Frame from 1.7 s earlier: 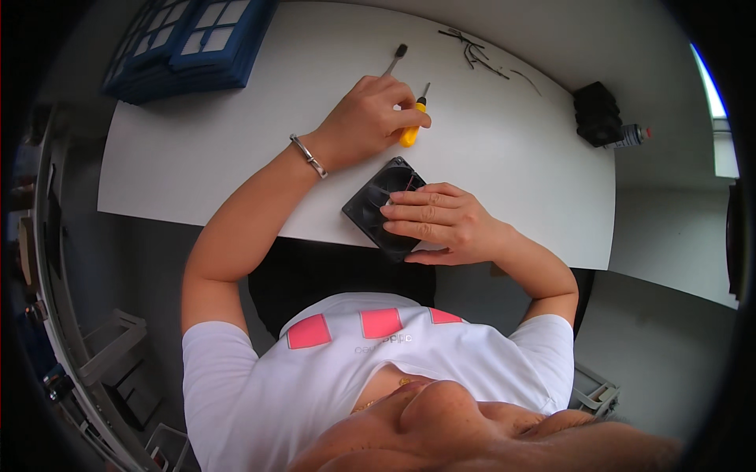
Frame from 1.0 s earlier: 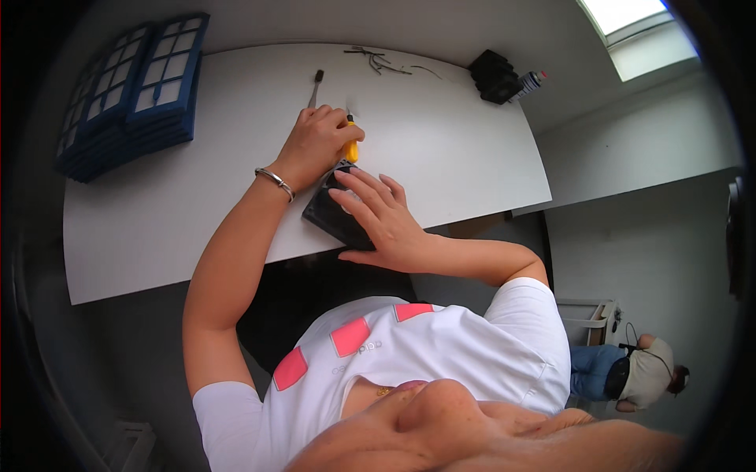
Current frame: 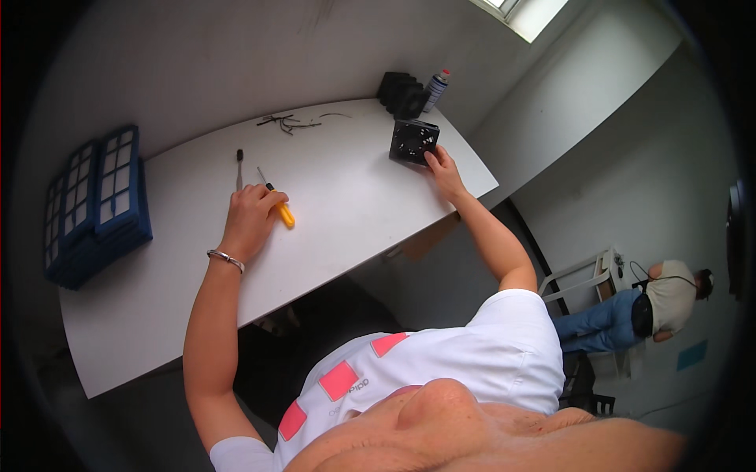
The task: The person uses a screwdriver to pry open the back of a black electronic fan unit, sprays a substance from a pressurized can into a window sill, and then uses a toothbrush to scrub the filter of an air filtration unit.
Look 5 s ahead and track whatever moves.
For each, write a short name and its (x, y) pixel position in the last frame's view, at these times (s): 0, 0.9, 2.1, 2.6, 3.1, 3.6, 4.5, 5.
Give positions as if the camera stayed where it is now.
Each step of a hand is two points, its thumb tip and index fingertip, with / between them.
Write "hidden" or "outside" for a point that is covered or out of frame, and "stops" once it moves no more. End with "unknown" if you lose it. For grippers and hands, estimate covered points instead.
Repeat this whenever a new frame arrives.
black square cooling fan: (413, 142) (422, 112) (414, 107) (430, 111) stops
right hand: (424, 156)/(425, 145) (397, 121)/(444, 111) (394, 122)/(414, 98) (369, 106)/(370, 102) (379, 105)/(380, 97) (379, 106)/(382, 99) (382, 105)/(385, 98) (396, 115)/(400, 100)

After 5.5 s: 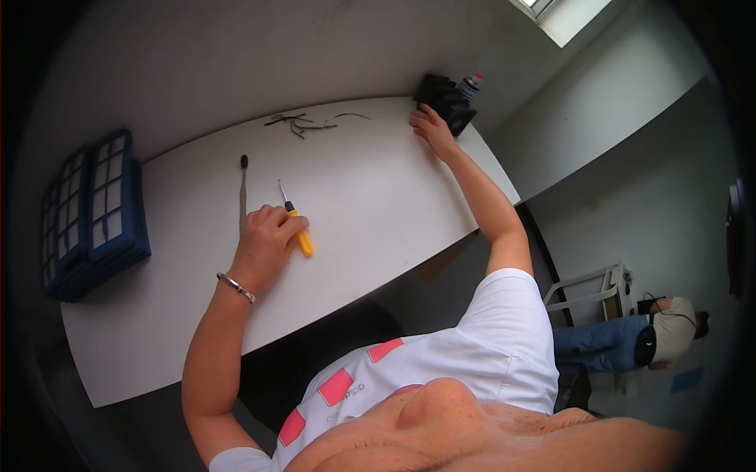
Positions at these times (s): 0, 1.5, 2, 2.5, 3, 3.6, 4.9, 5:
spray can with red nozzle: (468, 88) (468, 88) (469, 86) (471, 84) (525, 133) (514, 232) (247, 64) (262, 10)
left hand: (293, 234)/(301, 225) (287, 233)/(295, 225) (288, 236)/(296, 227) (286, 236)/(295, 226) (278, 235)/(288, 226) (278, 218)/(291, 207) (295, 223)/(308, 213) (296, 223)/(309, 213)
right hand: (416, 120)/(420, 106) (427, 104)/(427, 96) (456, 83)/(480, 85) (455, 81)/(471, 86) (530, 124)/(543, 138) (533, 225)/(528, 221) (250, 42)/(275, 18) outside

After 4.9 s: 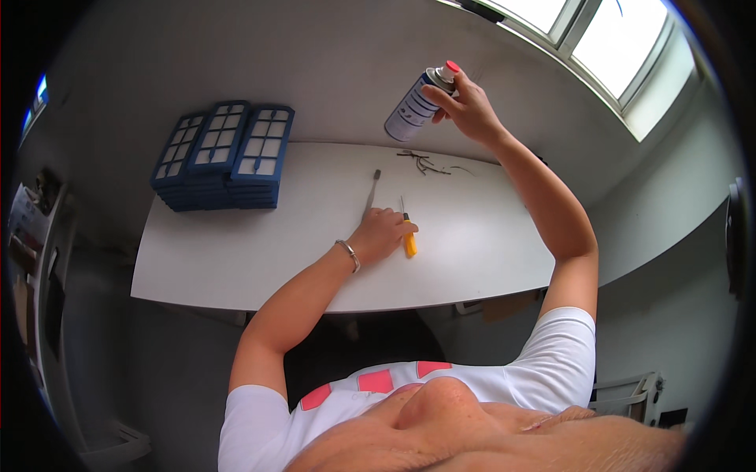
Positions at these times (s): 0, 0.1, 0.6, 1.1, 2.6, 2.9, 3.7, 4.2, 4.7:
spray can with red nozzle: (419, 104) (436, 72) (495, 127) (582, 52) (536, 16) (536, 16) hidden hidden hidden
blue-framed air filter: (263, 144) (263, 144) (263, 144) (263, 144) (263, 144) (263, 144) (290, 142) (415, 217) (454, 264)
left hand: (400, 235)/(413, 232) (401, 236)/(414, 232) (394, 235)/(411, 230) (392, 235)/(407, 230) (403, 240)/(416, 229) (341, 174)/(350, 151) (279, 155)/(278, 145) (386, 200)/(385, 187) (380, 229)/(391, 221)
right hand: (421, 89)/(433, 76) (441, 57)/(455, 42) (489, 106)/(505, 95) (586, 40)/(605, 53) (510, 49)/(527, 30) (415, 241)/(404, 231) (423, 214)/(420, 201) (449, 179)/(434, 181) (440, 186)/(443, 207)

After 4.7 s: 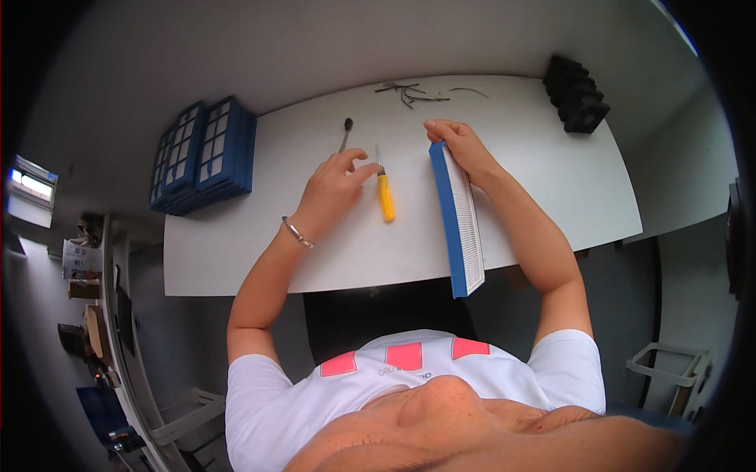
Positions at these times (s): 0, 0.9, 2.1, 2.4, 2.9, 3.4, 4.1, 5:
yellow screwdriver handle: (386, 198) (369, 183) (386, 189) (395, 190) (388, 184) (388, 184) (391, 192) (359, 168)
screwdriver shaft with black collar: (379, 162) (398, 180) (437, 133) (426, 144) (430, 143) (420, 166) (429, 170) (387, 157)
blue-framed air filter: (457, 218) (425, 222) stops
left hand: (360, 186)/(370, 174) (378, 189)/(375, 177) (387, 191)/(399, 175) (392, 193)/(405, 175) (383, 187)/(396, 171) (380, 181)/(397, 170) (393, 194)/(401, 187) (380, 176)/(375, 159)
right hand: (425, 119)/(436, 145) (390, 190)/(392, 174) (436, 134)/(415, 130) (431, 144)/(415, 134) (433, 142)/(418, 137) (418, 166)/(404, 158) (409, 177)/(404, 175) (415, 168)/(421, 176)

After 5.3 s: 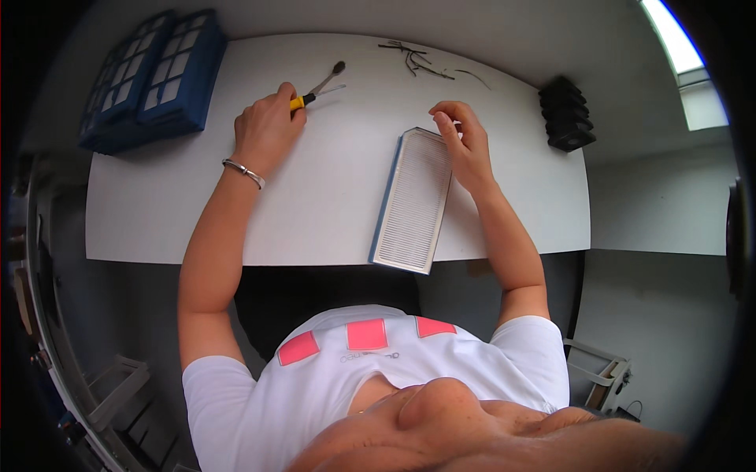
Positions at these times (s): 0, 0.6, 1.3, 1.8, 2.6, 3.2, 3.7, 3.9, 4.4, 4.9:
yellow screwdriver handle: (292, 105) (339, 107) (300, 106) (267, 83) (291, 89) (332, 129) (339, 125) (345, 133) (341, 125) (354, 134)
screwdriver shaft with black collar: (319, 94) (366, 89) (352, 93) (315, 111) (326, 128) hidden hidden hidden (366, 144) hidden
gray toothbrush: (323, 83) (267, 92) stops
blue-framed air filter: (412, 201) (412, 201) (377, 180) (378, 171) (408, 132) (402, 146) (406, 117) stops
left hand: (300, 112)/(289, 101) (339, 112)/(343, 84) (321, 106)/(316, 93) (291, 82)/(287, 79) (306, 76)/(312, 101) (345, 139)/(343, 116) (357, 141)/(345, 129) (362, 151)/(348, 138) (361, 143)/(359, 148) (367, 158)/(356, 154)
right hand: (436, 114)/(431, 113) (448, 235)/(418, 169) (366, 224)/(359, 180) (379, 213)/(358, 162) (447, 105)/(387, 117) (435, 107)/(373, 113) (397, 158)/(384, 101) (407, 128)/(379, 114) (422, 118)/(386, 130) (420, 126)/(387, 129)

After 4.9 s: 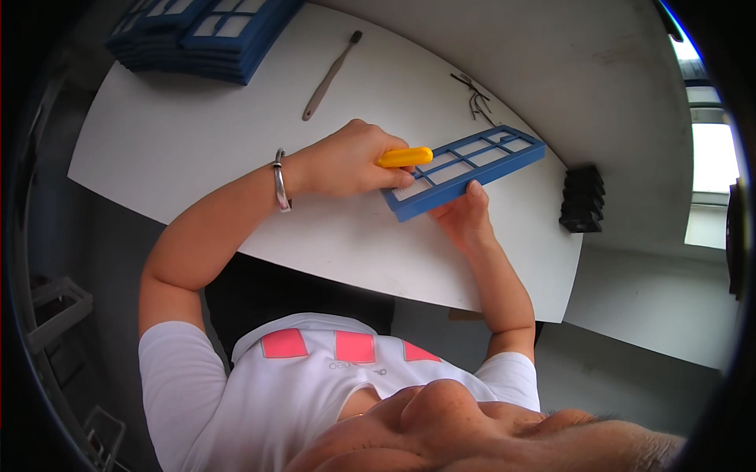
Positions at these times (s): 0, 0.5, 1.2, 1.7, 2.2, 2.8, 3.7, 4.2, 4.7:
yellow screwdriver handle: (404, 157) (397, 182) (367, 107) (375, 124) (366, 141) (385, 136) (395, 166) (396, 166) (398, 174)
screwdriver shaft with black collar: hidden hidden (427, 129) (437, 136) (437, 131) (436, 126) (428, 165) (427, 166) (435, 177)
blue-framed air filter: (463, 169) (447, 182) (462, 196) (473, 199) (459, 199) (447, 178) (448, 188) (450, 190) (431, 194)
left hand: (410, 186)/(396, 176) (410, 210)/(392, 207) (404, 116)/(410, 118) (412, 141)/(423, 130) (404, 155)/(420, 145) (397, 157)/(416, 145) (397, 175)/(416, 162) (401, 172)/(417, 158) (407, 185)/(421, 169)
right hand: (473, 177)/(431, 161) (484, 177)/(432, 147) (498, 167)/(422, 158) (497, 167)/(419, 161) (503, 162)/(423, 163) (499, 151)/(426, 136) (491, 152)/(418, 151) (483, 150)/(418, 150) (476, 163)/(415, 157)

